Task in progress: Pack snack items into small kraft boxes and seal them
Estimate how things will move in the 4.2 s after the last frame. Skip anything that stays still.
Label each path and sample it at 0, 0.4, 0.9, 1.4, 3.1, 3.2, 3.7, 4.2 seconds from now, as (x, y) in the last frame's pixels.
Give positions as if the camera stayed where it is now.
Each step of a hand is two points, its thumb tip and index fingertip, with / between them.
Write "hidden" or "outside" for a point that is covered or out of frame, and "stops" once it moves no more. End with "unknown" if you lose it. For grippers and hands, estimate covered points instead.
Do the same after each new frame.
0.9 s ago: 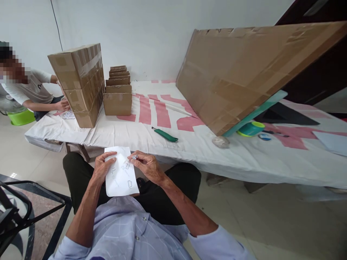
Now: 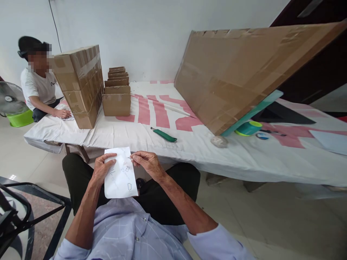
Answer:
white paper sheet: (119, 173) (119, 173) (120, 171) (121, 168) (138, 176) (138, 177) (137, 168) (134, 169)
left hand: (117, 161)/(116, 156) (118, 161)/(117, 156) (118, 160)/(115, 151) (117, 161)/(119, 159) (121, 173)/(123, 166) (124, 173)/(129, 170) (128, 160)/(130, 169) (127, 157)/(130, 166)
right hand: (131, 157)/(130, 159) (130, 162)/(128, 159) (131, 163)/(129, 153) (130, 156)/(131, 152) (142, 157)/(144, 157) (140, 155)/(143, 157) (139, 144)/(139, 143) (128, 167)/(129, 165)

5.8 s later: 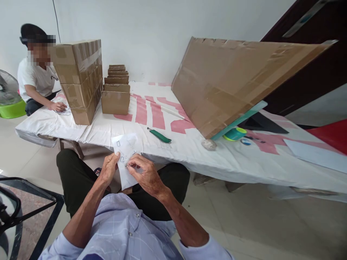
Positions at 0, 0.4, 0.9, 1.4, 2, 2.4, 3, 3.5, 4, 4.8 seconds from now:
white paper sheet: (128, 160) (126, 160) (123, 158) (124, 157) (128, 160) (136, 167) (136, 167) (137, 172) (132, 172) (131, 173)
small crumpled tape scrap: hidden hidden hidden hidden hidden (137, 167) (142, 162) (137, 162) (139, 163) (135, 166)
left hand: (120, 153)/(121, 160) (118, 152)/(120, 156) (113, 150)/(115, 154) (113, 149)/(115, 152) (118, 156)/(124, 156) (135, 181)/(136, 158) (134, 183)/(139, 162) (136, 174)/(136, 170) (130, 170)/(133, 167) (133, 167)/(130, 168)
right hand: (130, 165)/(129, 169) (131, 166)/(130, 171) (131, 165)/(130, 170) (132, 171)/(127, 174) (136, 170)/(134, 173) (139, 166)/(136, 170) (144, 160)/(141, 164) (139, 160)/(136, 166) (140, 162)/(141, 169) (136, 163)/(136, 167)

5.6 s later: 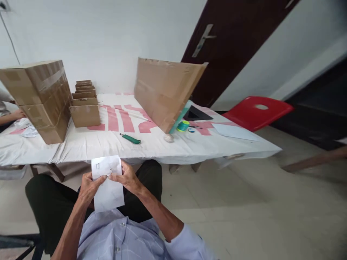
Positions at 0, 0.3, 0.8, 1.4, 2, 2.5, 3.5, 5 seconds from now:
white paper sheet: (108, 183) (112, 184) (107, 179) (107, 180) (103, 178) (106, 182) (106, 168) (116, 179)
green utility knife: (131, 139) (131, 139) (131, 138) (109, 144) (108, 147) stops
small crumpled tape scrap: (110, 175) hidden hidden hidden (106, 170) (108, 174) (116, 183) (123, 169)
left hand: (109, 176)/(106, 178) (112, 175)/(109, 175) (108, 172)/(105, 171) (104, 172)/(103, 172) (103, 172)/(101, 173) (98, 171)/(102, 179) (96, 171)/(99, 183) (115, 192)/(110, 198)
right hand: (109, 177)/(110, 167) (112, 168)/(114, 170) (136, 142)/(134, 141) (115, 145)/(113, 143) (105, 171)/(107, 167) (110, 172)/(110, 176) (118, 182)/(117, 186) (126, 163)/(128, 167)

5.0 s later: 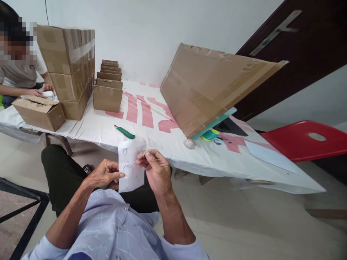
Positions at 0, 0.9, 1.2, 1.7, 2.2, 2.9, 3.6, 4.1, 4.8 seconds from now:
white paper sheet: (131, 165) (130, 162) (129, 164) (121, 172) (120, 168) (116, 168) (114, 171) (115, 172) hidden
small crumpled tape scrap: (140, 157) (139, 158) (145, 152) hidden hidden hidden (123, 164) (123, 168) (135, 155)
left hand: (128, 177)/(120, 180) (124, 171)/(120, 175) (122, 172)/(119, 176) (118, 159)/(115, 163) (112, 154)/(113, 160) (111, 151)/(111, 153) (109, 150)/(109, 153) (119, 168)/(114, 162) unknown
right hand: (147, 152)/(146, 156) (138, 156)/(138, 158) (137, 152)/(140, 151) (130, 160)/(133, 165) (132, 158)/(138, 167) (126, 160)/(129, 158) (124, 163)/(121, 165) (126, 165)/(124, 169) (144, 147)/(142, 151)

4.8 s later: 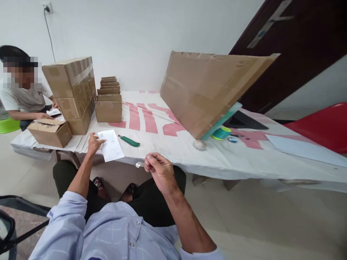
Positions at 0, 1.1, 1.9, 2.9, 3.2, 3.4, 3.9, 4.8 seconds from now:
small crumpled tape scrap: (139, 165) (130, 168) (129, 171) (128, 173) (129, 173) (128, 176) stops
right hand: (147, 156)/(147, 160) (131, 166)/(131, 169) (129, 169)/(127, 172) (128, 172)/(126, 173) (129, 171)/(128, 170) (129, 174)/(129, 171) (129, 176)/(129, 175) (129, 176)/(127, 177)

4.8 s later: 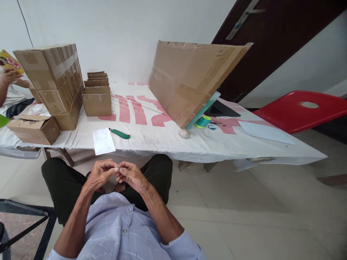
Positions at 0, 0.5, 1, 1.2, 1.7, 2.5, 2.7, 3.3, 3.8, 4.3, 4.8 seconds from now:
small crumpled tape scrap: (118, 170) (119, 166) (120, 164) (120, 163) (120, 167) (120, 169) (119, 171) hidden hidden hidden hidden
left hand: (121, 169)/(119, 174) (119, 165)/(120, 167) (120, 165)/(125, 164) (117, 163)/(123, 164) (121, 168)/(122, 168) (123, 170)/(122, 171) (124, 172)/(118, 174) (116, 164)/(117, 168) (116, 156)/(113, 159) unknown
right hand: (119, 169)/(118, 170) (122, 163)/(118, 168) (123, 159)/(115, 163) (122, 160)/(115, 165) (120, 166)/(117, 171) (122, 166)/(119, 176) (120, 167)/(118, 176) (120, 160)/(112, 169) (118, 151)/(111, 164) (141, 139)/(127, 145) (165, 140)/(150, 141)

